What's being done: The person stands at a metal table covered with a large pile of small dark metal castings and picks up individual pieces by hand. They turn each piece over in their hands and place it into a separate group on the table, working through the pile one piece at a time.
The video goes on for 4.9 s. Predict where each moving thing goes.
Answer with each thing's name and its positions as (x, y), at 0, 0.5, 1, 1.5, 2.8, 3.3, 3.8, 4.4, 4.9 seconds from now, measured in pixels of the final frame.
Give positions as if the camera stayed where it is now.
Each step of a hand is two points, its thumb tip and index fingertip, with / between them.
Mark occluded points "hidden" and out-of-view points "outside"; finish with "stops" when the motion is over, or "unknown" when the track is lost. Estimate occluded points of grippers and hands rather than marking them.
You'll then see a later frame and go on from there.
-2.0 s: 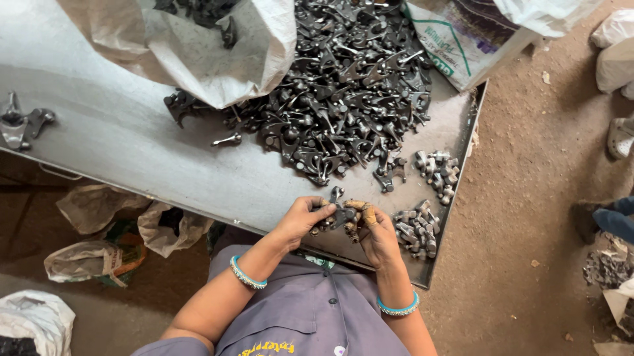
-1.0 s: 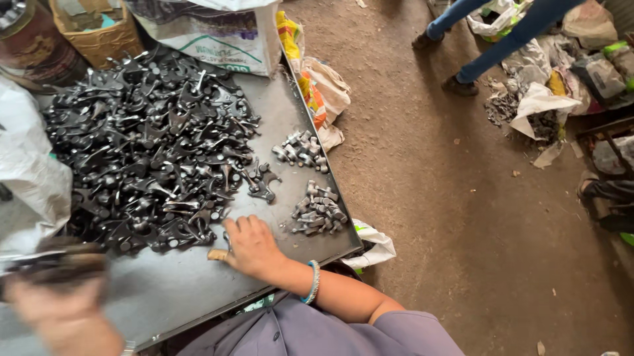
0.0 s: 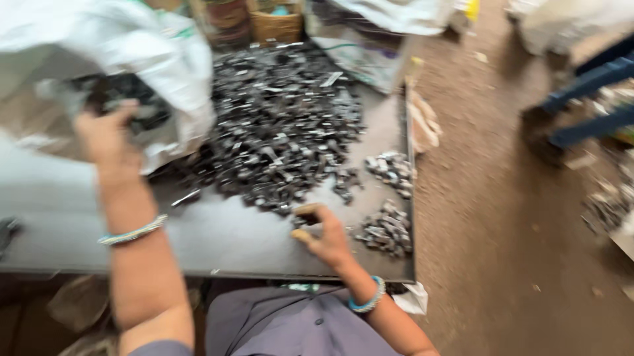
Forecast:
dark metal fork casting: (302, 221) (309, 221) (308, 226) (311, 227) (289, 239) hidden hidden hidden hidden
dark metal fork casting: hidden (314, 242) (314, 242) hidden (325, 227) (318, 225) hidden hidden hidden
left hand: (138, 96)/(107, 65) (277, 220)/(268, 205) (293, 223)/(295, 223) (295, 221)/(299, 223) (302, 233)/(297, 228) (294, 221)/(301, 229) (259, 203)/(241, 183) (287, 223)/(276, 203) (299, 239)/(291, 220)
right hand: (293, 234)/(300, 213) (319, 228)/(329, 204) (320, 225)/(320, 208) (325, 222)/(318, 220) (336, 225)/(328, 213) (326, 232)/(330, 217) (276, 207)/(277, 189) (321, 249)/(317, 230) (324, 238)/(332, 214)

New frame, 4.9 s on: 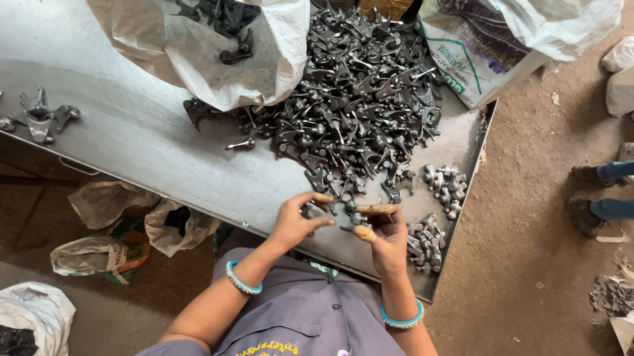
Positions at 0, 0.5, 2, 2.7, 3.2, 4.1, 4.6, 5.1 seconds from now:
dark metal fork casting: hidden hidden (356, 209) (353, 210) (349, 211) (314, 196) hidden hidden
dark metal fork casting: hidden hidden hidden hidden hidden (365, 215) (355, 223) (359, 192)
left hand: (332, 222)/(330, 201) (341, 225)/(338, 228) (313, 187)/(327, 202) (339, 213)/(337, 208) (341, 215)/(339, 214) (314, 172)/(324, 173) outside (348, 194)/(350, 178)
right hand: (358, 230)/(373, 210) (372, 222)/(375, 204) (348, 221)/(362, 204) (368, 216)/(372, 200) (366, 214)/(366, 200) (347, 214)/(356, 200) (349, 231)/(364, 216) (377, 190)/(370, 185)

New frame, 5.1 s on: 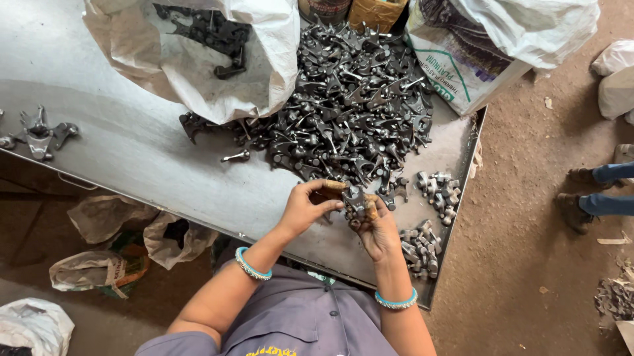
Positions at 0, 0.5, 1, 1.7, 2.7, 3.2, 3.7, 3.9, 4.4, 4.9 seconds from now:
dark metal fork casting: hidden hidden hidden hidden hidden (361, 211) (363, 215) (359, 212) (354, 212) (287, 182)
left hand: (342, 202)/(344, 187) (339, 203)/(334, 205) (316, 172)/(315, 177) (298, 169)/(309, 174) (316, 197)/(314, 190) (325, 208)/(321, 196) (349, 219)/(341, 219) (349, 215)/(341, 218) (346, 204)/(347, 219) (290, 162)/(291, 158)
right hand: (372, 199)/(365, 193) (368, 197)/(356, 200) (347, 208)/(357, 191) (368, 216)/(379, 209) (336, 201)/(346, 181) (350, 217)/(363, 203) (374, 217)/(379, 198) (369, 217)/(372, 197) (363, 209)/(361, 204) (340, 207)/(351, 190)

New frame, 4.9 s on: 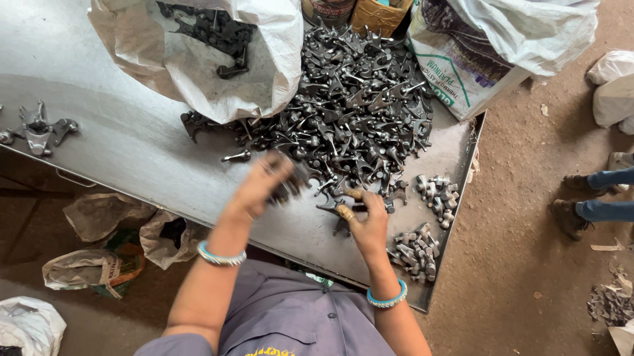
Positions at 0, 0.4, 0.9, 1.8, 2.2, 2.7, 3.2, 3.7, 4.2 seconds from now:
dark metal fork casting: (287, 182) (218, 29) hidden hidden hidden hidden hidden hidden hidden
dark metal fork casting: (334, 209) (333, 199) (346, 215) (324, 219) hidden hidden hidden hidden hidden
dark metal fork casting: hidden hidden hidden hidden hidden (338, 204) (349, 210) (350, 215) (316, 200)
left hand: (291, 162)/(292, 159) (236, 30)/(218, 10) (336, 206)/(335, 199) (329, 199)/(329, 209) (311, 184)/(323, 200) (304, 185)/(312, 182) (341, 214)/(338, 206) (340, 210)/(334, 217) (317, 189)/(318, 187)
right hand: (339, 208)/(351, 192) (329, 195)/(340, 184) (364, 211)/(364, 204) (350, 220)/(352, 206) (333, 230)/(341, 210) (332, 210)/(346, 199) (368, 211)/(362, 196) (367, 207)/(355, 209) (332, 220)/(357, 204)

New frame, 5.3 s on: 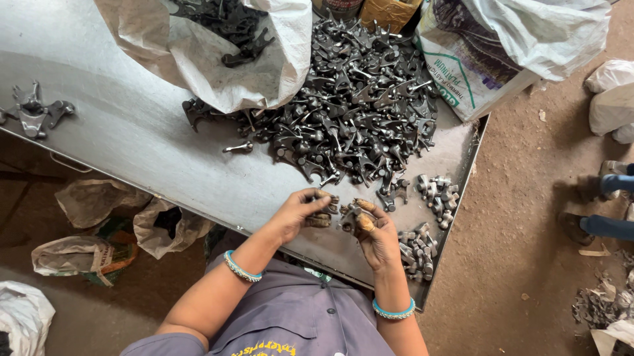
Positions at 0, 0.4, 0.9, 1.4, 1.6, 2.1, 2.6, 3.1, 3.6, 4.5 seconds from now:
dark metal fork casting with shiny edge: (239, 147) (239, 147) (239, 147) (239, 147) (239, 147) (239, 147) (239, 147) (239, 147) (261, 165) hidden
grey metal fork casting: hidden (350, 206) (343, 214) (335, 211) (333, 208) (338, 209) (202, 161) (74, 121) stops
grey metal fork casting: hidden hidden hidden (327, 179) (327, 179) (327, 179) (327, 181) (328, 200) (329, 205) (318, 212)
left hand: (326, 199)/(329, 200) (320, 191)/(326, 194) (253, 30)/(222, 9) (326, 195)/(328, 196) (321, 199)/(322, 204) (327, 201)/(323, 206) (211, 155)/(209, 158) (206, 128)/(189, 116) (272, 174)/(264, 154) (316, 185)/(326, 200)
right hand: (363, 217)/(361, 202) (359, 215)/(360, 192) (351, 224)/(355, 202) (344, 223)/(352, 200) (344, 219)/(345, 201) (350, 215)/(346, 205) (325, 190)/(333, 169) (322, 210)/(347, 193) (325, 215)/(344, 204) (343, 205)/(353, 199)

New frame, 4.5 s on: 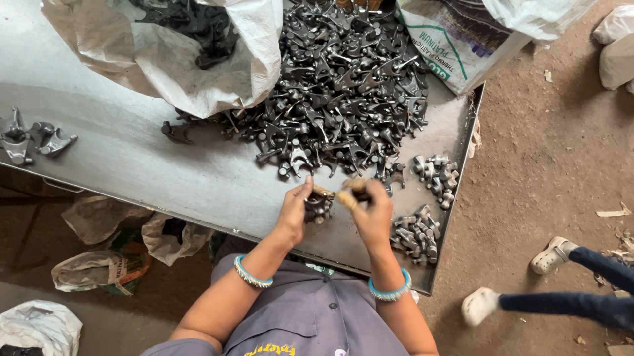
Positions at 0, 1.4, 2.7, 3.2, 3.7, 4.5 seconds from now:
grey metal fork casting: hidden (352, 181) (352, 190) (371, 206) (362, 212) (161, 181)
left hand: (311, 177)/(323, 191) (336, 202)/(336, 198) (311, 199)/(310, 191) (335, 202)/(337, 196) (340, 208)/(344, 205) (154, 170)/(152, 168)
right hand: (340, 195)/(350, 188) (367, 216)/(376, 195) (350, 199)/(363, 187) (392, 201)/(379, 203) (385, 204)/(373, 211) (374, 194)/(403, 181)

